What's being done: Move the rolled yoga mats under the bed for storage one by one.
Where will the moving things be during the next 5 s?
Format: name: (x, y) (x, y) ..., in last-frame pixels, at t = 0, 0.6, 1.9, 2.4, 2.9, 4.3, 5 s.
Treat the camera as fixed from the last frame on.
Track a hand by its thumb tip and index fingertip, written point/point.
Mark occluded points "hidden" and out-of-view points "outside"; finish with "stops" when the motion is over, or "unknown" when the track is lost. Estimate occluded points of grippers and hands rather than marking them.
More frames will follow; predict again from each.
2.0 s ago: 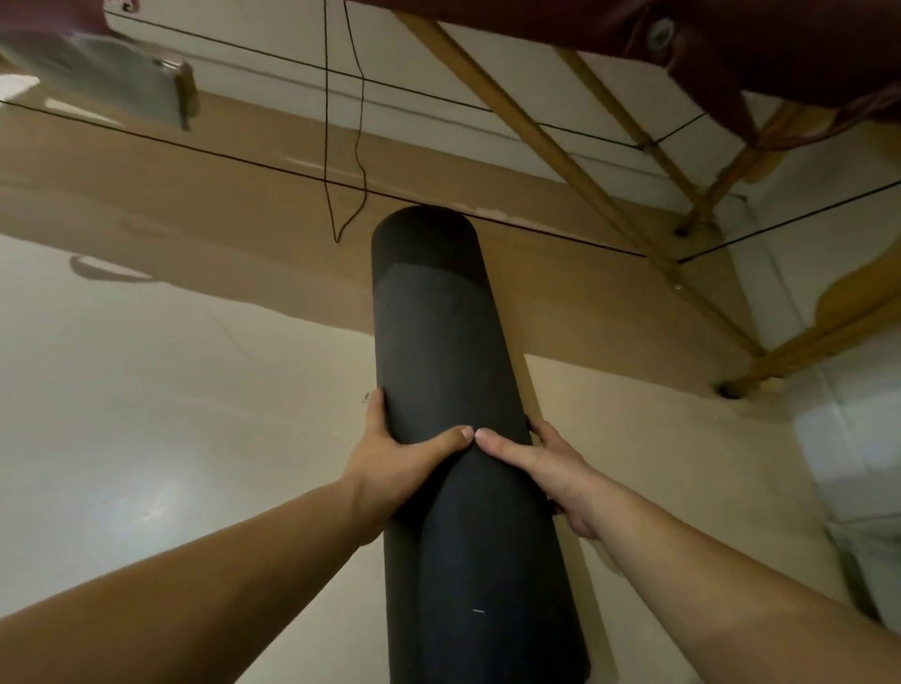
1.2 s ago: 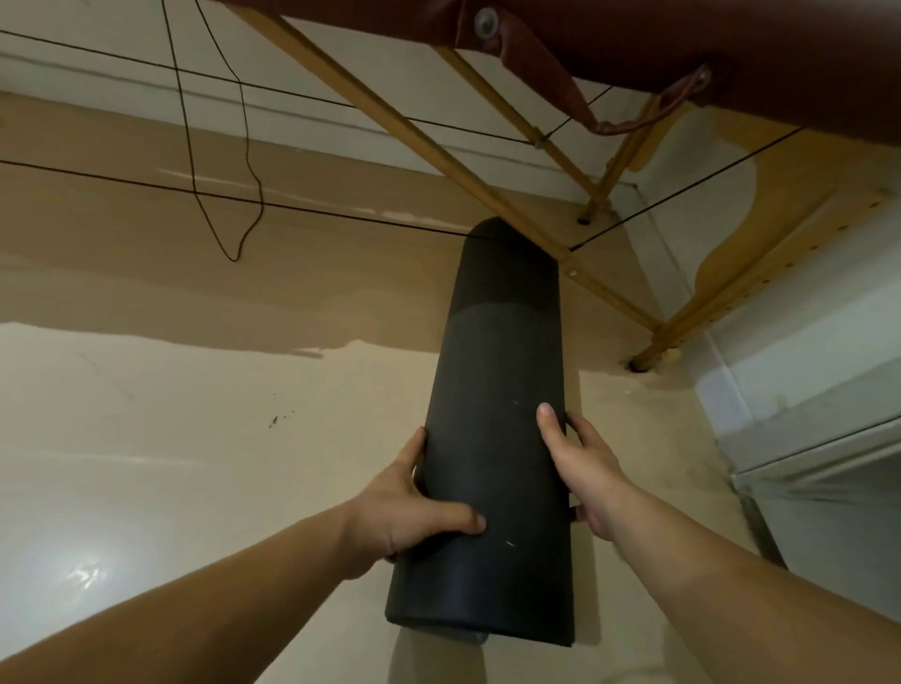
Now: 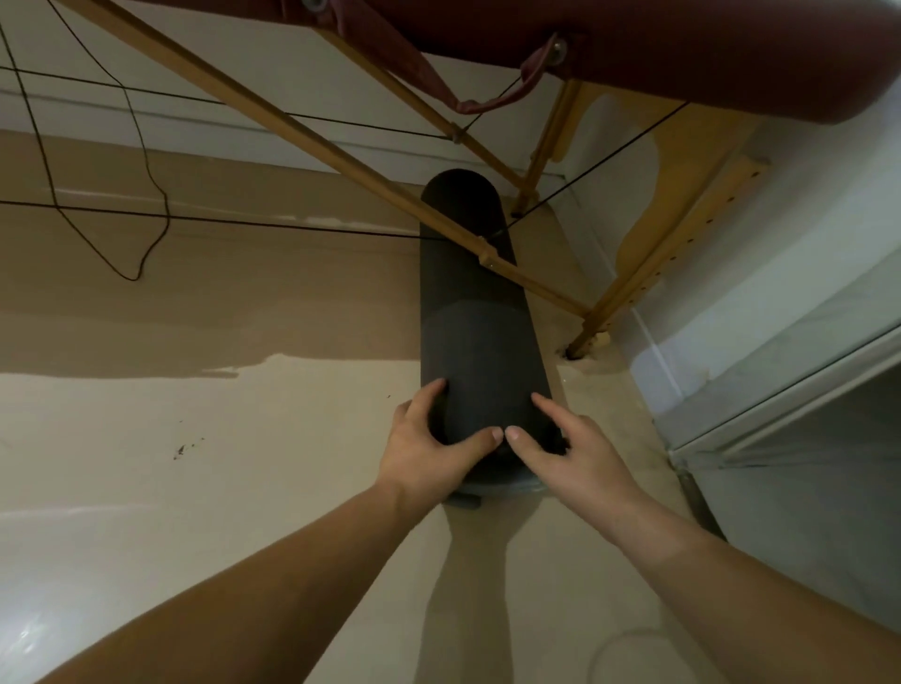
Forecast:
rolled black yoga mat: (476, 310) (482, 292) stops
left hand: (501, 431)/(445, 374) (495, 418)/(465, 368) (346, 445)/(340, 394) outside unknown
right hand: (511, 426)/(534, 386) (532, 415)/(553, 374) (398, 418)/(411, 379) outside unknown

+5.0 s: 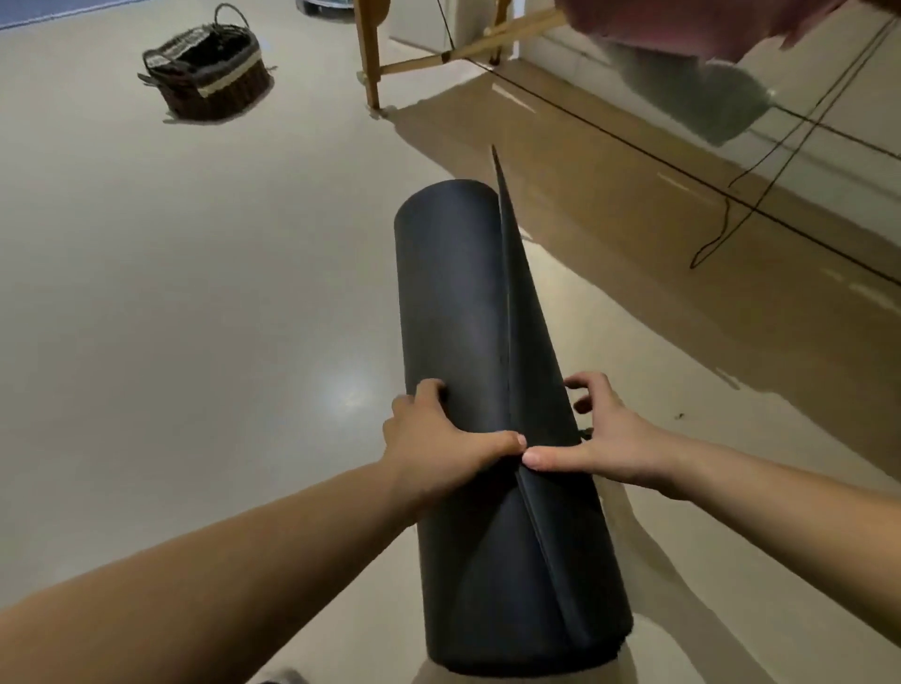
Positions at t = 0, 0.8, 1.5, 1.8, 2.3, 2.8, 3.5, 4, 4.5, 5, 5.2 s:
rolled black yoga mat: (490, 402) (714, 438) (822, 473) outside outside outside outside outside outside outside outside
left hand: (533, 439)/(453, 382) (681, 448)/(660, 382) (844, 493)/(698, 427) (892, 513)/(793, 432) outside/(778, 457) outside/(867, 440) outside (895, 526)/outside outside (831, 470)/(844, 411) (772, 464)/(779, 401)
right hand: (522, 461)/(556, 389) (715, 457)/(699, 488) (834, 466)/(844, 437) outside (874, 498)/outside outside outside outside outside outside (875, 468)/outside

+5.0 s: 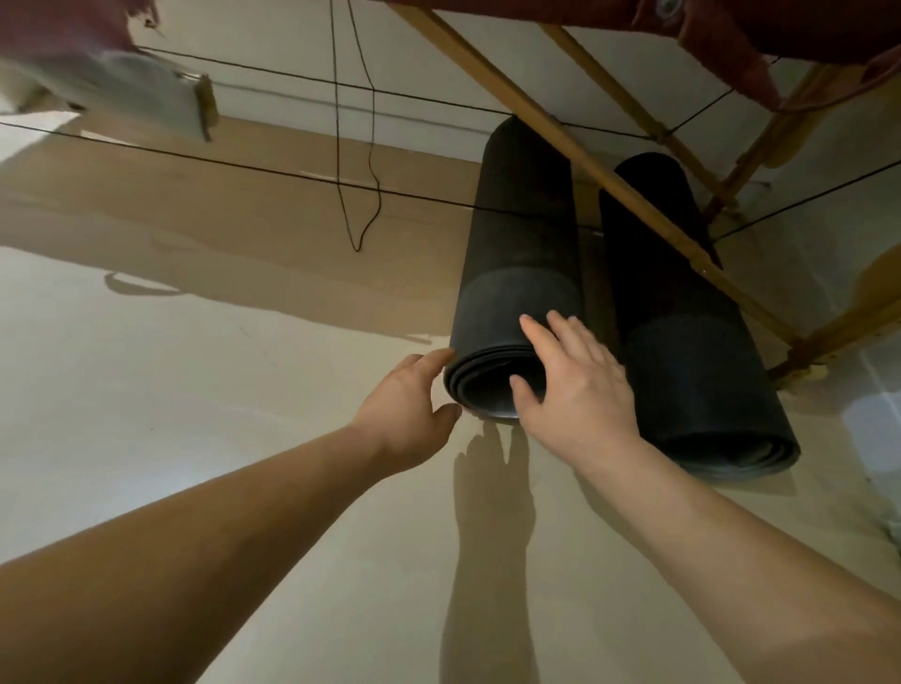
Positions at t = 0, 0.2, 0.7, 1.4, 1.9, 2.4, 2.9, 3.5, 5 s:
rolled black yoga mat: (521, 257) (508, 256) (554, 284) (568, 289) (565, 289) (567, 282) (566, 282) (553, 286) (512, 297)
left hand: (456, 399)/(449, 341) (412, 422)/(403, 358) (506, 430)/(504, 346) (516, 395)/(548, 344) (511, 398)/(521, 336) (518, 401)/(531, 334) (519, 389)/(527, 331) (497, 422)/(519, 356) (443, 420)/(487, 362)
right hand: (513, 371)/(529, 306) (494, 374)/(510, 304) (572, 407)/(581, 354) (588, 427)/(607, 362) (588, 405)/(592, 343) (602, 400)/(576, 321) (600, 398)/(577, 327) (559, 366)/(573, 332) (538, 365)/(552, 360)

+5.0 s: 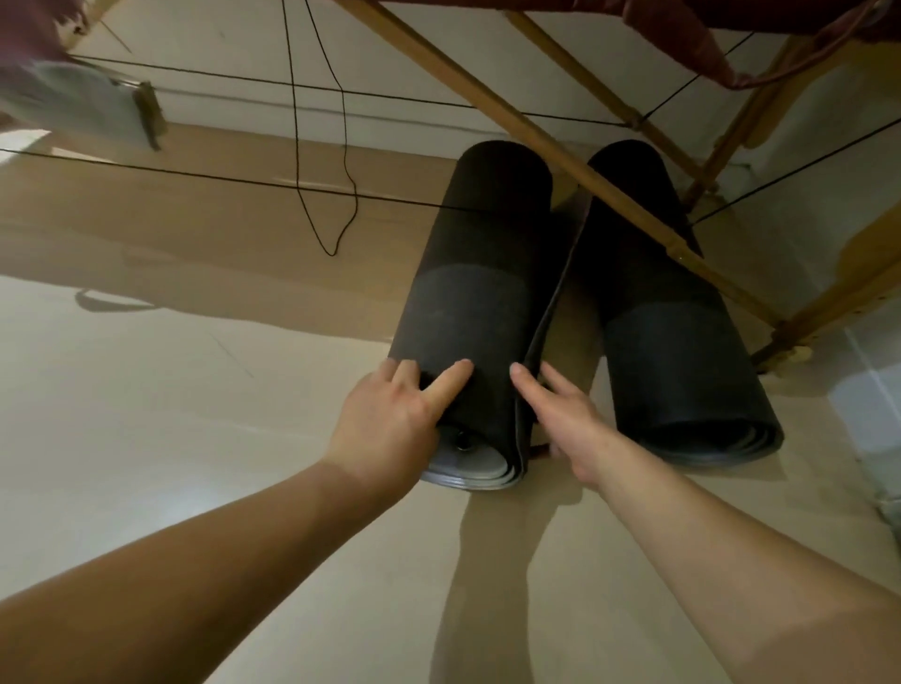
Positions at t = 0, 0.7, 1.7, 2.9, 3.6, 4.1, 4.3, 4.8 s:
rolled black yoga mat: (479, 293) (507, 293) (537, 293) (532, 282) stops
left hand: (412, 425)/(454, 362) (464, 446)/(486, 374) (489, 447)/(514, 361) (492, 401)/(540, 335) (489, 385)/(497, 329) (481, 396)/(483, 342) (438, 405)/(440, 351) outside
right hand: (508, 362)/(526, 356) (497, 379)/(578, 358) (557, 355)/(609, 343) (586, 418)/(606, 328) (595, 405)/(584, 319) (603, 409)/(612, 354) (515, 395)/(511, 378) outside

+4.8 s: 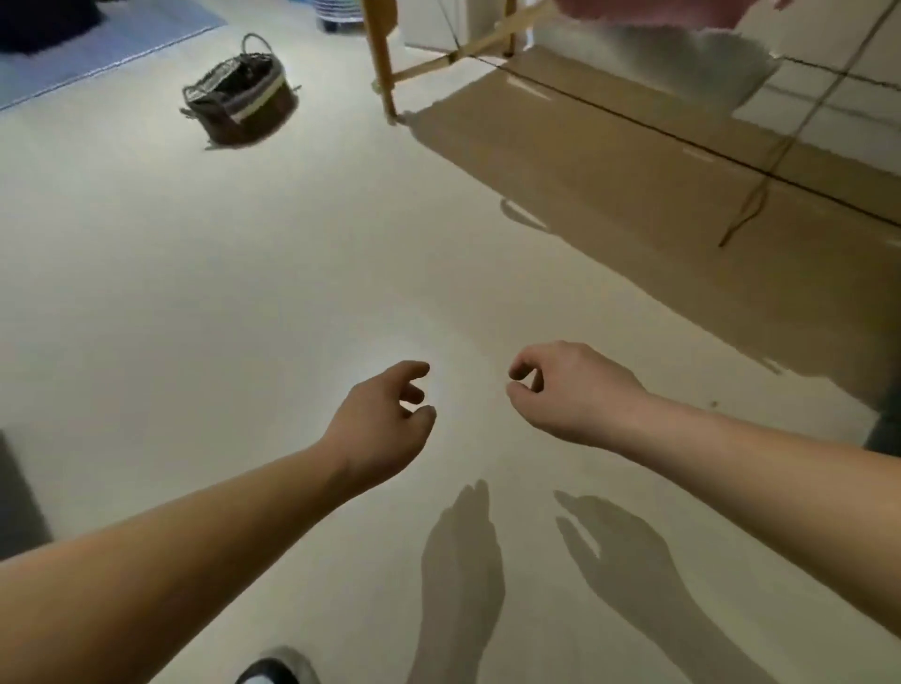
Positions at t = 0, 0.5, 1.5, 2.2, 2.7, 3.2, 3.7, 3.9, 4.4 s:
rolled black yoga mat: (17, 508) (17, 508) outside (85, 397) (263, 352) (522, 354) (650, 371) (703, 376) (756, 387)
left hand: (426, 402)/(427, 361) (61, 468)/(45, 433) outside (149, 450)/(115, 424) (354, 373)/(267, 342) (504, 391)/(445, 329) (623, 423)/(591, 367) (713, 416)/(665, 352) (750, 397)/(629, 363)
right hand: (508, 380)/(508, 375) (74, 453)/(83, 460) outside/(4, 484) (206, 407)/(246, 359) (322, 361)/(370, 339) (540, 390)/(584, 401) (673, 417)/(695, 385) (724, 410)/(743, 368) (779, 416)/(794, 379)

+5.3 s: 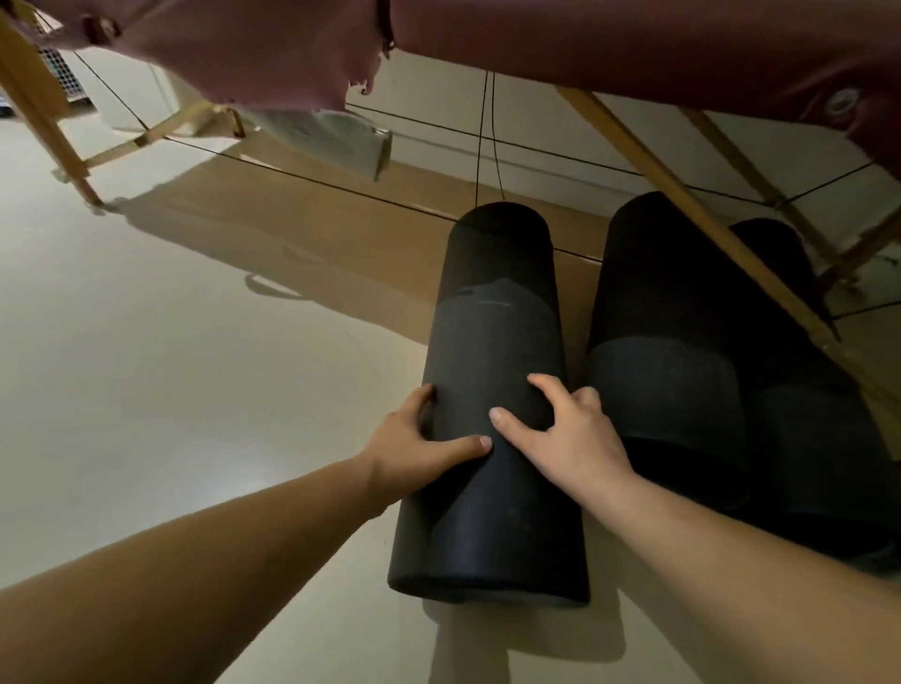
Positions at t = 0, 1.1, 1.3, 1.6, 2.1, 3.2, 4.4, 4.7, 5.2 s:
rolled black yoga mat: (496, 378) (507, 333) (517, 335) (532, 315) (540, 299) (475, 296) hidden hidden hidden
left hand: (495, 435)/(435, 383) (467, 461)/(462, 376) (443, 442)/(463, 379) (467, 397)/(480, 342) (486, 369)/(496, 317) (239, 462)/(264, 413) unknown
right hand: (495, 407)/(528, 375) (492, 442)/(521, 359) (483, 461)/(518, 357) (511, 427)/(522, 351) (543, 408)/(547, 340) (292, 408)/(312, 378) unknown

